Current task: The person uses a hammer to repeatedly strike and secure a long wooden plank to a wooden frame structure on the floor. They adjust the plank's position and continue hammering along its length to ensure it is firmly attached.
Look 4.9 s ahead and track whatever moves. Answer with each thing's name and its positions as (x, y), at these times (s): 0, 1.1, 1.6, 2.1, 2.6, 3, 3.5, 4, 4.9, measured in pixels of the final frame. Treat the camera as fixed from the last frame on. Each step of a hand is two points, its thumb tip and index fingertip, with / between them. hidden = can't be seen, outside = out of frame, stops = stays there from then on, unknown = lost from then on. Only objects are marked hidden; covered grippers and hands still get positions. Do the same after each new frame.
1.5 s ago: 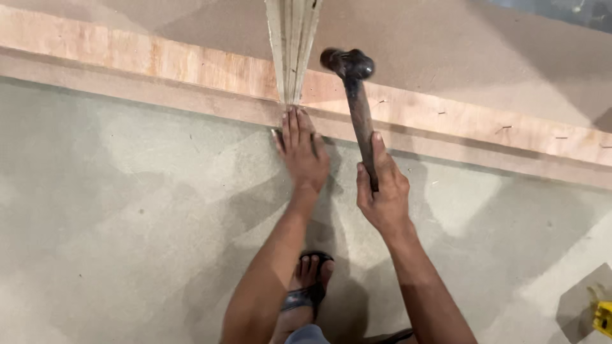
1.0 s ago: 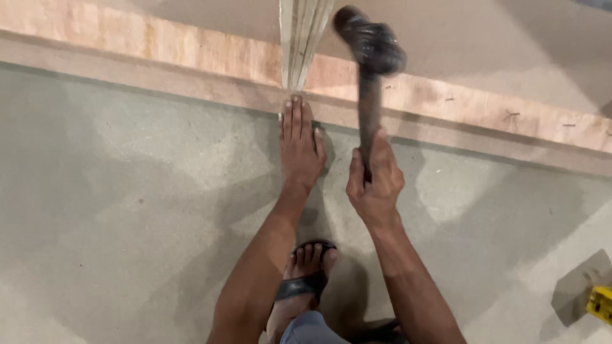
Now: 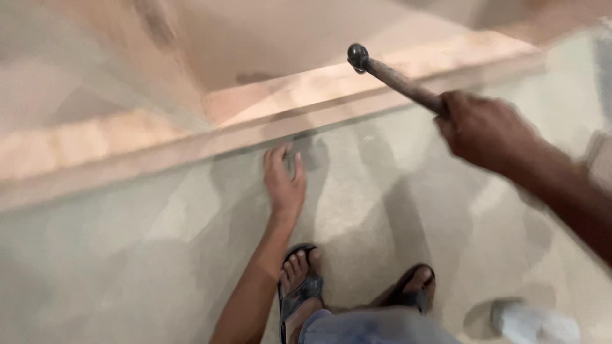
ball-peen hammer with wooden handle: (413, 92) (520, 152) (519, 161) (531, 128) (524, 105) (552, 101) (519, 105) (527, 98) (522, 88)
left hand: (297, 156)/(288, 146) (505, 101)/(501, 68) (510, 87)/(501, 52) (481, 123)/(486, 90) (454, 149)/(474, 128) (453, 150)/(469, 126) (449, 153)/(461, 132) (436, 157)/(451, 135) (449, 153)/(458, 131)
right hand: (439, 121)/(447, 100) (509, 160)/(508, 162) (509, 169)/(505, 176) (523, 146)/(530, 143) (518, 122)/(528, 122) (531, 115)/(536, 116) (510, 121)/(522, 120) (521, 114)/(526, 118) (511, 111)/(520, 110)

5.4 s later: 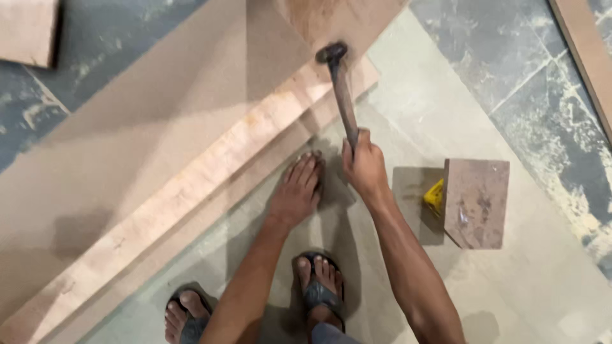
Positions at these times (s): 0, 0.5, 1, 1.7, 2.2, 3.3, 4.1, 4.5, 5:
ball-peen hammer with wooden handle: (346, 110) (383, 170) (384, 164) (334, 162) (386, 187) (390, 188) (391, 117) (353, 121) (218, 156)
left hand: (319, 189)/(320, 163) (345, 85)/(320, 51) (335, 97)/(321, 59) (274, 136)/(274, 109) (352, 96)/(325, 61) (348, 91)/(324, 57) (332, 143)/(320, 113) (320, 151)/(310, 125) (206, 243)/(196, 223)
right hand: (345, 142)/(352, 139) (369, 181)/(367, 190) (384, 153)/(376, 152) (335, 155)/(329, 164) (379, 182)/(373, 191) (383, 183)/(379, 181) (378, 144)/(403, 115) (349, 130)/(355, 93) (219, 185)/(215, 159)

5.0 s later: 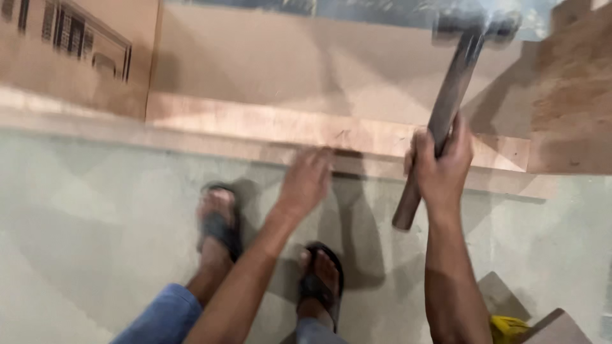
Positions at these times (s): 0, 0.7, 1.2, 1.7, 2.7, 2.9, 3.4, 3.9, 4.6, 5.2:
ball-peen hammer with wooden handle: (443, 117) (403, 165) (400, 171) (392, 174) (376, 147) (403, 163) (342, 156) (345, 158) (433, 176) (342, 156)
left hand: (327, 170)/(331, 152) (226, 215)/(258, 197) (132, 237)/(165, 198) (232, 194)/(243, 151) (289, 162)/(298, 132) stops
right hand: (421, 135)/(433, 117) (382, 184)/(382, 187) (384, 187)/(384, 189) (375, 195)/(377, 193) (368, 189)/(376, 186) (366, 181)/(368, 178) (344, 187)/(356, 176) (346, 187)/(354, 183) (365, 192)/(373, 183) (343, 183)/(350, 181)

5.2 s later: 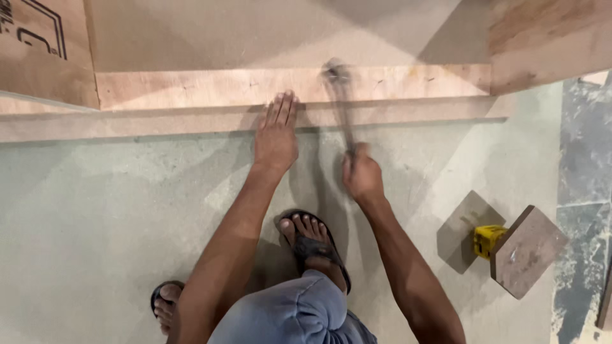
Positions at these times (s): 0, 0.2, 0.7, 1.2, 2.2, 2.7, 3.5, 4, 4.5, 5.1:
ball-peen hammer with wooden handle: (346, 122) (365, 117) (355, 109) (397, 115) (273, 161) (351, 121) (311, 111) (359, 167) (354, 160) (237, 138)
left hand: (285, 131)/(294, 96) (283, 132)/(290, 97) (263, 119)/(266, 118) (221, 139)/(226, 125) (166, 114)/(131, 106) (215, 169)/(199, 141) (216, 172)/(199, 142) stops
right hand: (348, 151)/(355, 148) (360, 158)/(367, 150) (355, 141)/(362, 140) (402, 159)/(415, 140) (264, 185)/(266, 183) (285, 177)/(290, 166) (276, 178)/(280, 169) (267, 186)/(269, 189) (266, 175)/(268, 172) (252, 166)/(258, 154)

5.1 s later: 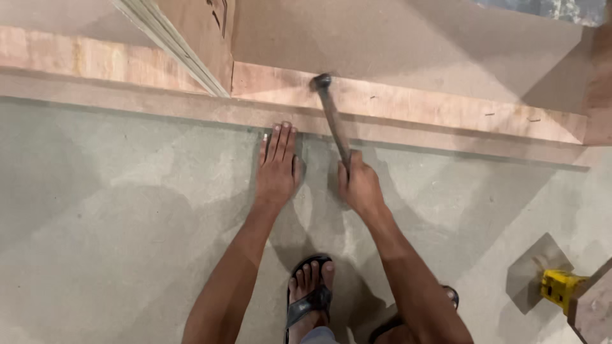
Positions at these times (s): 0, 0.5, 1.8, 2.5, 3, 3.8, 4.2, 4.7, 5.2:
ball-peen hammer with wooden handle: (337, 129) (344, 127) (419, 184) (333, 129) (607, 197) (449, 126) (410, 137) (420, 141) (458, 145)
left hand: (297, 159)/(293, 128) (296, 159)/(293, 129) (297, 159)/(293, 129) (294, 157)/(291, 126) (348, 174)/(348, 145) (346, 174)/(347, 144) stops
right hand: (345, 157)/(352, 147) (342, 160)/(349, 160) (352, 173)/(358, 164) (339, 161)/(346, 159) (486, 195)/(475, 195) (429, 179)/(429, 177) (400, 174)/(405, 170) (402, 184)/(409, 180) (415, 188)/(416, 186)

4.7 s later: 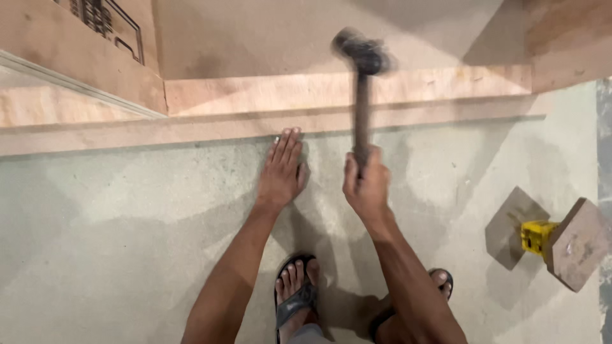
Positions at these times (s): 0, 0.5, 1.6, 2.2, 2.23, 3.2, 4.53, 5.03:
ball-peen hammer with wooden handle: (361, 119) (394, 116) (508, 152) (562, 155) (600, 156) outside (493, 148) outside
left hand: (304, 169)/(299, 142) (304, 170)/(298, 142) (313, 186)/(315, 158) (431, 174)/(435, 149) (431, 174)/(435, 149) (427, 172)/(431, 145) (425, 170)/(426, 144) (392, 180)/(398, 153)
right hand: (354, 165)/(360, 160) (364, 168)/(366, 165) (481, 172)/(480, 173) (531, 185)/(530, 183) (542, 190)/(538, 188) (560, 202)/(566, 197) (475, 169)/(477, 171) outside

